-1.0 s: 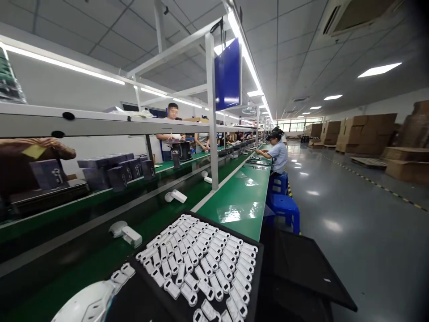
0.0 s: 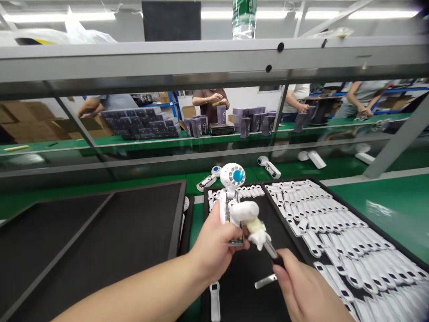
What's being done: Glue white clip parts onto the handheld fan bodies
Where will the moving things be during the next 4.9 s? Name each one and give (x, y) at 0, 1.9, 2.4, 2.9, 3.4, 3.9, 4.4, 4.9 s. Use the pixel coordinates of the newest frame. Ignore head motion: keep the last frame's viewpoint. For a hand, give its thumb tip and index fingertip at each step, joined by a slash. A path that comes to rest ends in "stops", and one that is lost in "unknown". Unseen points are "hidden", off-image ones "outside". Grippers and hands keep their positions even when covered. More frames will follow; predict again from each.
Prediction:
cloth-padded hammer: (269, 249) hidden hidden (275, 248) (275, 248) (275, 248) (274, 248) (260, 298)
white handheld fan: (232, 197) (187, 176) stops
soccer-ball handheld fan: hidden outside outside outside (146, 307) (219, 259) (209, 253) (199, 242)
white plastic clip: hidden hidden hidden (229, 257) (244, 298) (239, 291) (218, 274) (204, 268)

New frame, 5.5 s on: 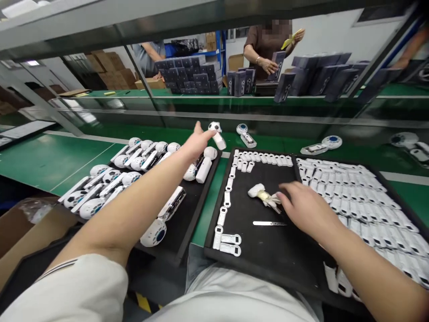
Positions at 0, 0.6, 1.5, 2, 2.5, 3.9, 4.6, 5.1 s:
cloth-padded hammer: (280, 207) (295, 229) (295, 229) (295, 229) (344, 229) (289, 206) stops
soccer-ball handheld fan: (232, 157) (238, 139) stops
white handheld fan: (164, 218) (161, 218) (258, 195) (241, 189) (227, 173) (243, 131) stops
soccer-ball handheld fan: (154, 207) (154, 207) (154, 207) (154, 207) (154, 207) (170, 204) (249, 194) (241, 191)
white plastic clip: hidden (256, 171) (259, 216) (240, 210) (231, 184) hidden hidden hidden
white plastic clip: (231, 239) (231, 239) (231, 239) (231, 239) (231, 239) (243, 233) (255, 214) (242, 211)
right hand: (277, 192)/(275, 190) (258, 173)/(255, 170) (258, 220)/(260, 206) (261, 216)/(264, 197) (283, 227)/(279, 236) (253, 232)/(247, 228) (257, 212)/(258, 206) (253, 210)/(255, 196)

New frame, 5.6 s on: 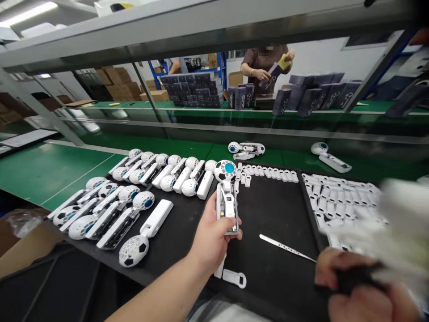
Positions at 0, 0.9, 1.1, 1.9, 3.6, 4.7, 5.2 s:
cloth-padded hammer: (379, 268) (288, 220) (290, 212) (294, 221) (370, 252) (286, 233) (303, 232)
soccer-ball handheld fan: (227, 195) (217, 155) (213, 145) (265, 142) (265, 142) (265, 142) (272, 142)
white handheld fan: (207, 177) (207, 177) (207, 177) (196, 203) (238, 180) (244, 135) (272, 124)
white plastic clip: hidden (225, 234) (225, 234) (248, 230) (238, 194) hidden hidden
left hand: (240, 219)/(228, 192) (226, 167)/(221, 159) (211, 144)/(207, 142) (187, 209)/(184, 215) (246, 211)/(240, 192) (230, 144)/(226, 143) unknown
right hand: (303, 251)/(292, 254) (293, 231)/(296, 237) (281, 224)/(280, 212) (248, 238)/(244, 232) (306, 242)/(290, 236) (298, 244)/(294, 246) unknown

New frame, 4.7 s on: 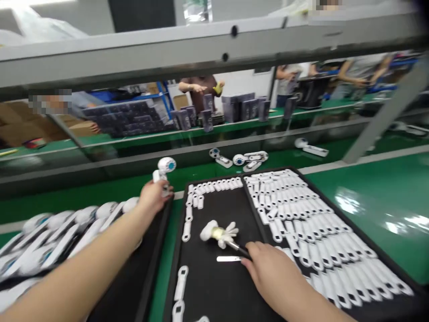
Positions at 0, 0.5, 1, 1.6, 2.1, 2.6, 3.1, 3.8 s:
cloth-padded hammer: (240, 250) (246, 246) (253, 241) (254, 245) (254, 249) stops
flat metal pry tool: (230, 259) hidden hidden (257, 225) (265, 251) (260, 254) (260, 255) (283, 194)
soccer-ball handheld fan: (220, 157) (224, 157) (230, 156) (238, 224) (247, 228) (248, 230) (248, 234) hidden
white handheld fan: (164, 175) (230, 157) stops

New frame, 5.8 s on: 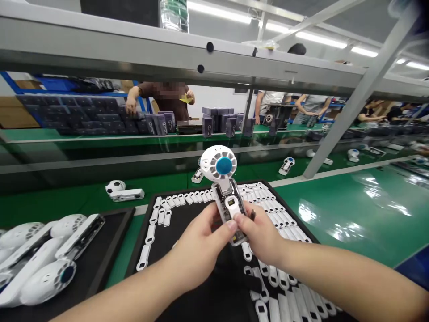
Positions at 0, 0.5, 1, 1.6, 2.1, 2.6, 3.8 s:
flat metal pry tool: hidden (240, 202) (233, 214) (221, 246) stops
white handheld fan: (225, 190) (215, 233) (195, 233) (202, 179) stops
white handheld fan: (66, 258) (66, 258) (66, 258) (66, 258) (84, 256) (46, 277) (119, 255)
white plastic clip: outside outside outside outside outside outside (170, 307)
left hand: (239, 218)/(241, 205) (211, 261)/(212, 250) (199, 239)/(200, 231) (36, 292)/(6, 272) (35, 301)/(86, 257) (47, 260)/(53, 262) (124, 263)/(133, 253)
right hand: (232, 213)/(227, 221) (232, 210)/(231, 190) (228, 229)/(227, 219) outside outside outside/(166, 319) (198, 198)/(194, 190)

